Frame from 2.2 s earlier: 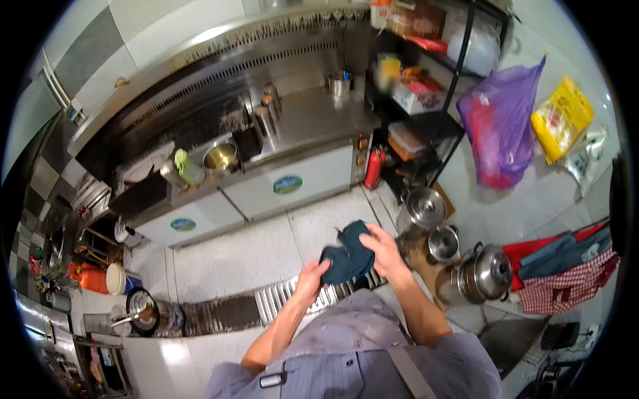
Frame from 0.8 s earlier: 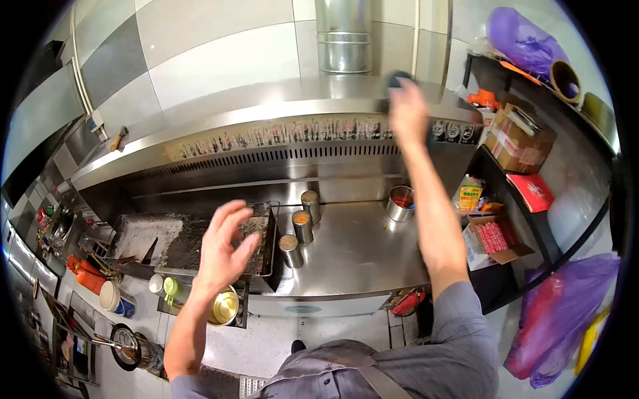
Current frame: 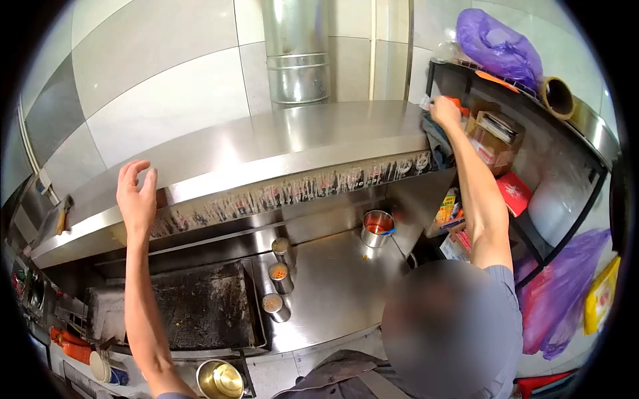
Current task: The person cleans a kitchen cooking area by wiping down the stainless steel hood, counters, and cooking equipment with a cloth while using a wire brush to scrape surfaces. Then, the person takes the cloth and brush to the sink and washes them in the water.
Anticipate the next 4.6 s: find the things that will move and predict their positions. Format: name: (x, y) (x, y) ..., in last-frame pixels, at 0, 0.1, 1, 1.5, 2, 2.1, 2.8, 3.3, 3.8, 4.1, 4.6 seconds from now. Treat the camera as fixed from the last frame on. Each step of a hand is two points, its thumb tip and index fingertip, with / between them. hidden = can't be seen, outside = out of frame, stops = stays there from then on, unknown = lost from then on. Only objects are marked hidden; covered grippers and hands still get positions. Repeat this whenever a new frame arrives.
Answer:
dark teal cloth: (436, 138) (368, 125) (443, 127) (243, 170) (107, 241) (128, 235) (106, 229) (94, 218) (188, 153) (115, 177) (54, 240)
wire brush with wooden handle: (64, 214) (64, 214) (64, 214) (64, 214) (64, 214) (64, 214) (58, 212) (64, 206) (52, 192) (46, 189) (20, 209)
left hand: (151, 171)/(146, 164) (154, 165)/(150, 159) (151, 154)/(149, 154) (100, 187)/(108, 181) (58, 255)/(62, 252) (57, 257)/(60, 255) (62, 226)/(65, 227) (47, 228)/(47, 223) (40, 223)/(41, 218) (36, 224)/(38, 219) (22, 245)/(21, 239)
right hand: (426, 107)/(428, 103) (344, 104)/(341, 98) (434, 106)/(439, 106) (196, 136)/(201, 130) (101, 236)/(93, 228) (121, 223)/(114, 217) (92, 206)/(94, 196) (85, 200)/(87, 198) (180, 132)/(190, 130) (102, 169)/(109, 164) (46, 235)/(48, 231)

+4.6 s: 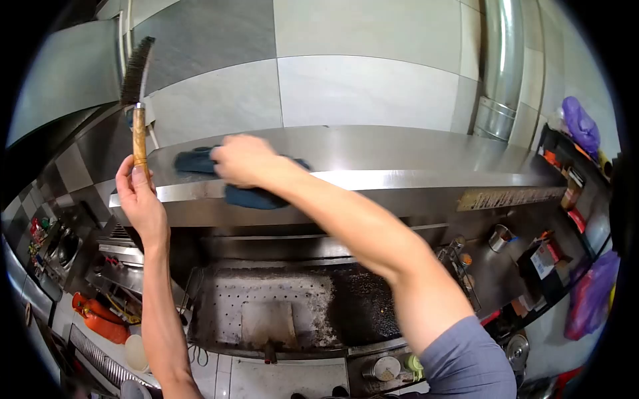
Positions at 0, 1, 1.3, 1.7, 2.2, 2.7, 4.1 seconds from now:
dark teal cloth: (245, 182) (137, 191) (166, 159) (371, 138) (319, 142) (155, 174) (259, 152)
wire brush with wooden handle: (139, 108) (109, 163) (95, 162) (120, 173) (112, 187) (91, 220) (87, 219)
left hand: (137, 166)/(137, 155) (83, 209)/(86, 200) (74, 204)/(78, 198) (90, 205)/(102, 201) (87, 221)/(93, 214) (74, 253)/(81, 245) (84, 252)/(90, 248)
right hand: (225, 168)/(226, 163) (114, 201)/(113, 195) (173, 157)/(176, 157) (376, 129)/(376, 126) (311, 122)/(319, 122) (140, 163)/(143, 158) (258, 138)/(254, 133)

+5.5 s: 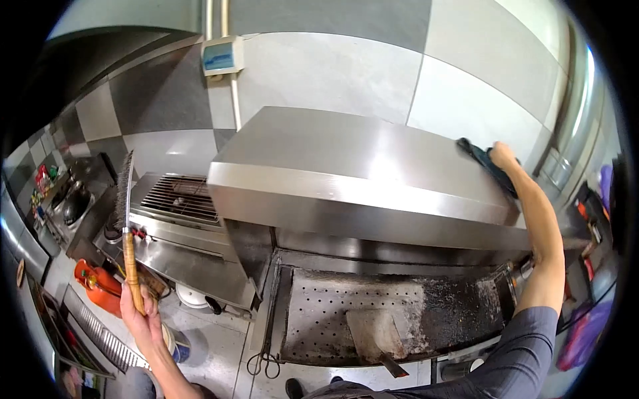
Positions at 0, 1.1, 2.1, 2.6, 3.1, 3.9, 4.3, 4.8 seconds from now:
dark teal cloth: (489, 165) (246, 209) (515, 231) (525, 213) (525, 218) (527, 222) (529, 224) (525, 244)
wire brush with wooden handle: (127, 231) (150, 310) outside outside (288, 387) (294, 380) (354, 358) (441, 333)
left hand: (123, 285)/(131, 278) (148, 353)/(154, 347) outside outside outside outside (350, 396)/(343, 390) (438, 369)/(437, 354)
right hand: (492, 152)/(495, 153) (256, 201)/(235, 200) (533, 224)/(536, 215) (539, 209)/(542, 198) (540, 211)/(544, 201) (541, 217)/(546, 207) (541, 221)/(547, 212) (545, 232)/(551, 222)

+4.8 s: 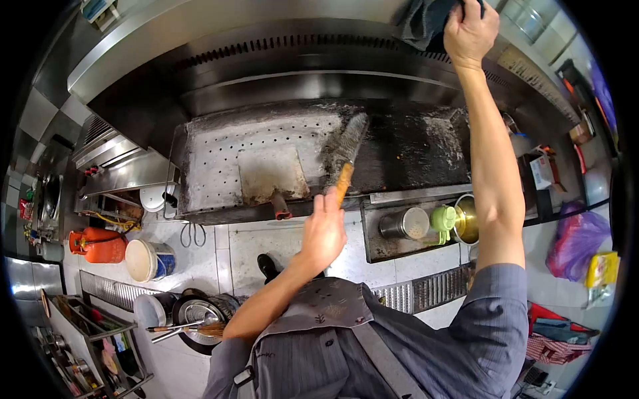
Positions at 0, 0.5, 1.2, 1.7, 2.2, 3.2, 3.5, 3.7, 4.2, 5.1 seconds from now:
dark teal cloth: (427, 22) (426, 25) (483, 33) (452, 2) (435, 2) (407, 25) (437, 38) (518, 93) (536, 251) (527, 248)
long black metal tongs: (186, 190) (186, 190) (186, 190) (193, 189) (173, 214) (214, 191) (215, 187) (214, 188) (243, 159) (243, 159)
left hand: (340, 214)/(331, 189) (341, 211)/(337, 184) (176, 252)/(179, 251) (196, 235)/(190, 229) (171, 265)/(167, 259) (178, 259)/(176, 250) (182, 252)/(176, 244) (173, 252)/(166, 238) (371, 274)/(381, 245) (533, 244)/(533, 238)
right hand: (463, 7)/outside (463, 8)/outside (505, 27)/(507, 24) outside outside outside outside (535, 76)/(536, 67) (557, 242)/(558, 235) (533, 245)/(539, 239)

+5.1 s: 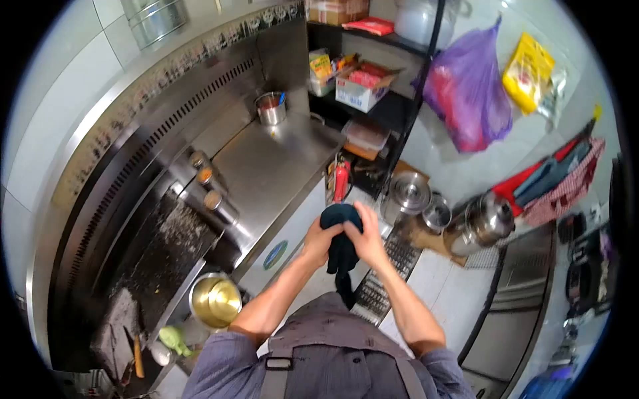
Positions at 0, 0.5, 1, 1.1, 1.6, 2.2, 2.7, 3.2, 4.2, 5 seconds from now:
dark teal cloth: (341, 237) (371, 186) (356, 142) (360, 135) (383, 137) (387, 144) (382, 141) (356, 138) (304, 111) (305, 132)
steel sauce pot with blue basting brush: (271, 108) (271, 108) (271, 108) (271, 108) (271, 108) (271, 108) (271, 108) (269, 110) (282, 128) (278, 138)
left hand: (345, 225)/(344, 211) (377, 177)/(359, 179) (308, 140)/(307, 143) (300, 133)/(302, 137) (277, 117)/(282, 119) (246, 109)/(249, 112) (257, 112)/(256, 117) (260, 112)/(261, 115) (285, 139)/(270, 137) (287, 150)/(272, 149)
right hand: (347, 225)/(356, 203) (366, 180)/(363, 179) (357, 132)/(349, 139) (361, 125)/(352, 132) (386, 129)/(379, 137) (389, 135)/(384, 142) (384, 133)/(379, 141) (356, 132)/(352, 137) (303, 112)/(297, 104) (318, 138)/(304, 127)

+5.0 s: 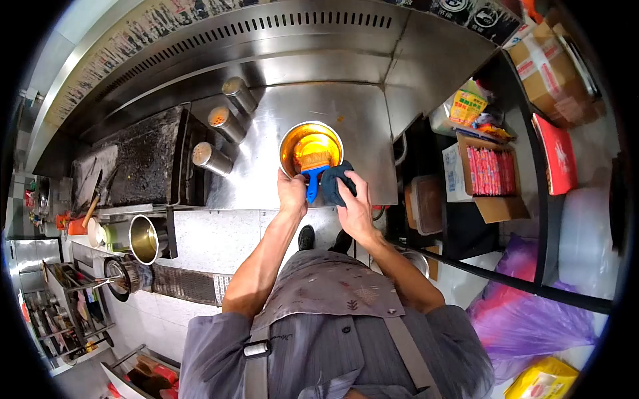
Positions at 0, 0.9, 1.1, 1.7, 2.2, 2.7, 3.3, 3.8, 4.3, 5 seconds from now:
dark teal cloth: (336, 184) (321, 149) (305, 147) (352, 205) (354, 175) (328, 167) (331, 193) (327, 144) (301, 166) (335, 191)
steel sauce pot with blue basting brush: (312, 153) (307, 192) (309, 195) (318, 179) (297, 174) (293, 153) (288, 159) (312, 189) (332, 207) (283, 177)
left hand: (305, 177)/(295, 158) (275, 195)/(291, 174) (279, 198)/(294, 177) (293, 189)/(300, 169) (275, 196)/(278, 179) (291, 179)/(281, 160) (279, 186)/(266, 168) (283, 200)/(286, 186) (300, 198)/(301, 192) (254, 175)/(257, 171)
right hand: (343, 202)/(339, 180) (323, 149)/(303, 139) (313, 152)/(292, 146) (332, 177)/(315, 170) (363, 159)/(342, 158) (336, 150)/(332, 144) (334, 169)/(320, 172) (339, 150)/(324, 148) (314, 158)/(301, 176) (337, 164)/(318, 171)

